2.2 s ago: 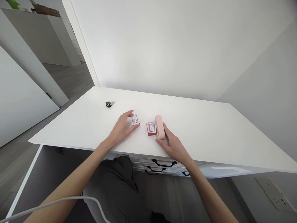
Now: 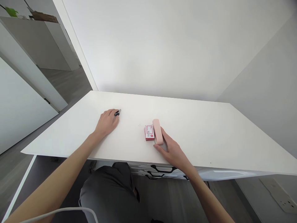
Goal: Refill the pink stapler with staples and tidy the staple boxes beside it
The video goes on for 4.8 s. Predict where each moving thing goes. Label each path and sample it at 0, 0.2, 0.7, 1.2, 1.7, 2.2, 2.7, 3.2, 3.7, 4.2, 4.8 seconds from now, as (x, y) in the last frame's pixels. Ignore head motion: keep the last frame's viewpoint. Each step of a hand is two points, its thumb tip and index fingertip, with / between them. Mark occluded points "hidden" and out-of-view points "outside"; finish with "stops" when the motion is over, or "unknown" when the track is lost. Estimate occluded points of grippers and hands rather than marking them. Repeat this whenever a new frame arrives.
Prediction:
pink stapler: (157, 131) (157, 131) (157, 131) (157, 131) (157, 131) (157, 131) (160, 132) (176, 127) (198, 124) (203, 125) (206, 125)
red and white staple box: (149, 131) (149, 131) (149, 131) (149, 131) (149, 131) (149, 131) (153, 135) (169, 129) (190, 123) (195, 124) (198, 125)
red and white staple box: (149, 138) (149, 138) (149, 138) (149, 138) (149, 138) (149, 138) (153, 143) (169, 136) (190, 129) (195, 130) (198, 131)
red and white staple box: (148, 140) (148, 140) (148, 140) (148, 140) (148, 140) (148, 140) (152, 144) (168, 137) (189, 131) (194, 132) (197, 133)
black staple remover: (117, 113) (131, 118) (148, 125) (149, 126) (149, 126) (149, 126) (150, 127) (164, 121) (186, 117) (191, 118) (193, 118)
left hand: (118, 116)/(119, 111) (130, 122)/(134, 115) (140, 130)/(151, 124) (131, 126)/(136, 119) (111, 125)/(112, 119) stops
right hand: (156, 145)/(159, 126) (156, 145)/(159, 126) (156, 144)/(159, 125) (156, 144)/(158, 126) (155, 146)/(160, 127) (115, 155)/(123, 134) (128, 133)/(138, 121) (146, 125)/(154, 116) (168, 117)/(176, 111) (172, 117)/(181, 111) (176, 117)/(182, 112)

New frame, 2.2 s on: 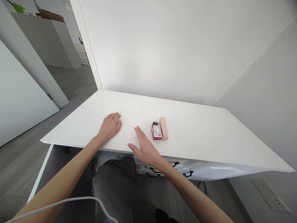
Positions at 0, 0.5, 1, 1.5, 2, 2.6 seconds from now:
pink stapler: (164, 128) (166, 127) (179, 125) (198, 123) (203, 124) (205, 124)
red and white staple box: (157, 131) (160, 131) (173, 126) (191, 122) (196, 124) (199, 124)
red and white staple box: (157, 138) (160, 137) (173, 132) (191, 128) (196, 129) (198, 129)
red and white staple box: (156, 139) (159, 138) (172, 134) (190, 130) (195, 131) (198, 131)
black staple remover: (155, 123) (157, 123) (169, 119) (188, 117) (193, 118) (194, 118)
right hand: (129, 144)/(134, 127) (137, 127)/(145, 118) (152, 121)/(159, 114) (171, 116)/(178, 111) (175, 116)/(183, 112) (179, 117)/(184, 112)

